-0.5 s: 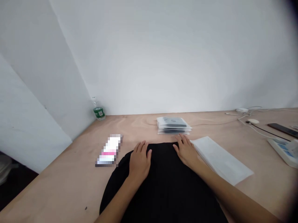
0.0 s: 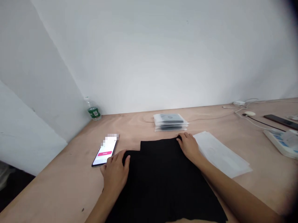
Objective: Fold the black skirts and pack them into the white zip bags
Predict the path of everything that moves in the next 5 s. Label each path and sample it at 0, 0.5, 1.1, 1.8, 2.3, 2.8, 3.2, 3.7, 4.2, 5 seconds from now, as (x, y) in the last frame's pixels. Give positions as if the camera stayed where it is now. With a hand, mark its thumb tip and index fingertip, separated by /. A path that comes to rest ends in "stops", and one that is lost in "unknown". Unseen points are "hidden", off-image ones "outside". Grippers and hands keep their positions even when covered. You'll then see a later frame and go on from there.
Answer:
black skirt: (162, 183) (167, 176) (167, 183) (160, 189) (159, 188) (153, 186) (148, 187) (160, 181) (160, 178) (161, 176)
left hand: (129, 155)/(127, 150) (145, 142)/(145, 140) (138, 179)/(145, 173) unknown
right hand: (178, 138)/(178, 136) (191, 148)/(187, 146) (202, 169)/(189, 163) (203, 171)/(201, 175) (195, 161)/(195, 156) (146, 194)/(140, 184) (152, 182)/(145, 169) (174, 173)/(165, 167) (163, 172)/(158, 163) (171, 179)/(166, 171)

